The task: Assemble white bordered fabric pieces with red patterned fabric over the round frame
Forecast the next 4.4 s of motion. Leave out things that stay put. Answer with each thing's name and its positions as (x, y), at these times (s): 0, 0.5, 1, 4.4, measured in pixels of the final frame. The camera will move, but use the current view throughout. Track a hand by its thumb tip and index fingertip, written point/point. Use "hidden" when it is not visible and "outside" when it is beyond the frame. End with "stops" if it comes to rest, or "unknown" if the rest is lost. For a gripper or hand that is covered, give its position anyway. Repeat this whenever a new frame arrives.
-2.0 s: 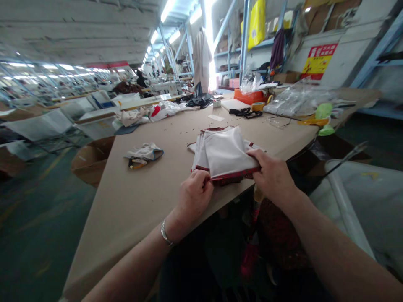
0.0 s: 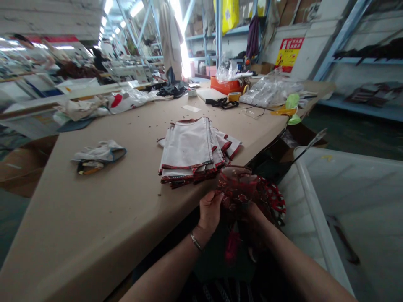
red patterned pouch with white lining: (237, 188) (235, 152) hidden hidden
red patterned pouch with white lining: (187, 145) (187, 145) (187, 145) (221, 196)
left hand: (223, 195)/(225, 197) (211, 191)/(213, 183) (163, 171)/(169, 163) (206, 205)/(210, 205)

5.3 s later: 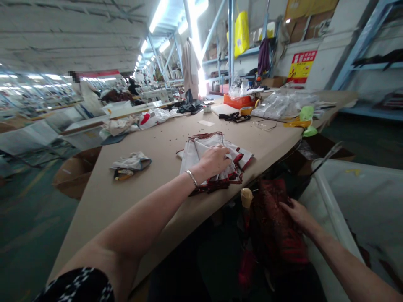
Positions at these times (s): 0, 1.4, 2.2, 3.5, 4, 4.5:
red patterned pouch with white lining: (208, 153) (208, 177) (271, 274) (245, 207) (255, 176) (281, 206)
left hand: (230, 160)/(230, 158) (186, 217)/(189, 218) (247, 234)/(242, 239) (231, 205)/(231, 207) (236, 201)/(239, 204) (179, 192)/(179, 185)
right hand: (279, 202)/(280, 201) (238, 199)/(225, 181) (263, 254)/(264, 268) unknown

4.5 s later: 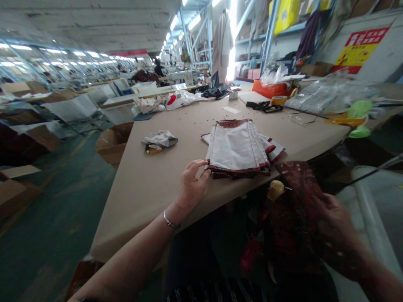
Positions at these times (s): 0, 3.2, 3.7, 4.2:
red patterned pouch with white lining: (234, 147) (269, 188) (279, 180) (318, 218)
left hand: (208, 171)/(208, 164) (265, 193)/(266, 189) (264, 200)/(260, 197) (221, 170)/(225, 163)
right hand: (312, 197)/(310, 196) (270, 200)/(267, 203) (285, 190)/(280, 186) (313, 202)/(312, 205)

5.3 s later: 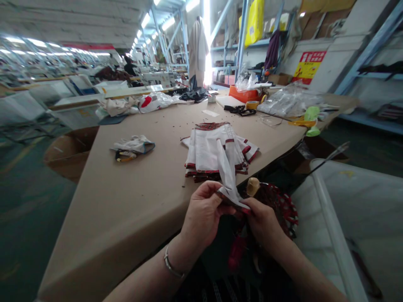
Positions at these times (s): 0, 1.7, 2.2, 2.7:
red patterned pouch with white lining: (228, 176) (245, 186) (276, 152) hidden
left hand: (225, 190)/(221, 190) (237, 189)/(238, 189) (245, 172)/(248, 172) (199, 175)/(204, 167)

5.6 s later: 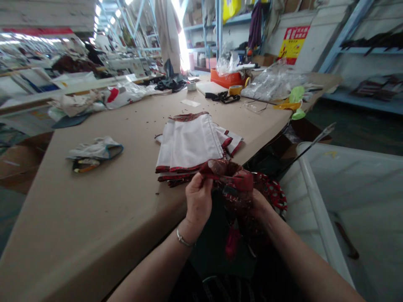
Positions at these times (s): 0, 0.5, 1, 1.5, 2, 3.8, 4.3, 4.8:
red patterned pouch with white lining: (232, 185) (234, 166) (271, 196) hidden hidden hidden hidden hidden
red patterned pouch with white lining: (191, 142) (191, 142) (189, 142) (189, 141) (185, 140) (237, 200) (235, 184) (226, 195)
left hand: (214, 179)/(214, 178) (218, 177)/(225, 177) (173, 173)/(177, 165) (177, 158)/(185, 157) (174, 166)/(182, 168) (229, 198)/(230, 205) (225, 175)/(224, 178) (229, 207)/(220, 189)
right hand: (237, 187)/(232, 187) (241, 176)/(234, 167) (264, 191)/(265, 191) (208, 170)/(204, 159) (186, 167)/(182, 157) (236, 198)/(238, 202) (240, 185)/(239, 189) (236, 194)/(234, 199)

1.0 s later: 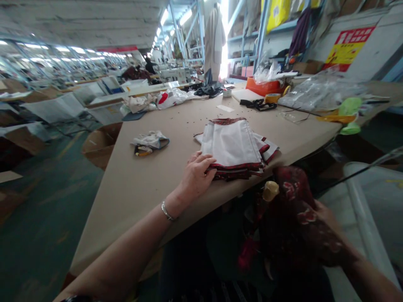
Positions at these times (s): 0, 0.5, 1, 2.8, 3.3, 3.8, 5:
red patterned pouch with white lining: (229, 143) (231, 142) (227, 141) (264, 208) (267, 191) (255, 200) (319, 227)
left hand: (214, 168)/(217, 161) (221, 155)/(227, 156) (218, 161)/(224, 165) (256, 205)/(257, 211) (263, 179)/(262, 181) (262, 210)/(253, 192) (215, 164)/(220, 161)
right hand: (298, 206)/(298, 207) (251, 170)/(248, 159) (227, 164)/(224, 155) (263, 207)/(265, 211) (271, 193)/(270, 197) (263, 203)/(261, 208) (304, 195)/(300, 196)

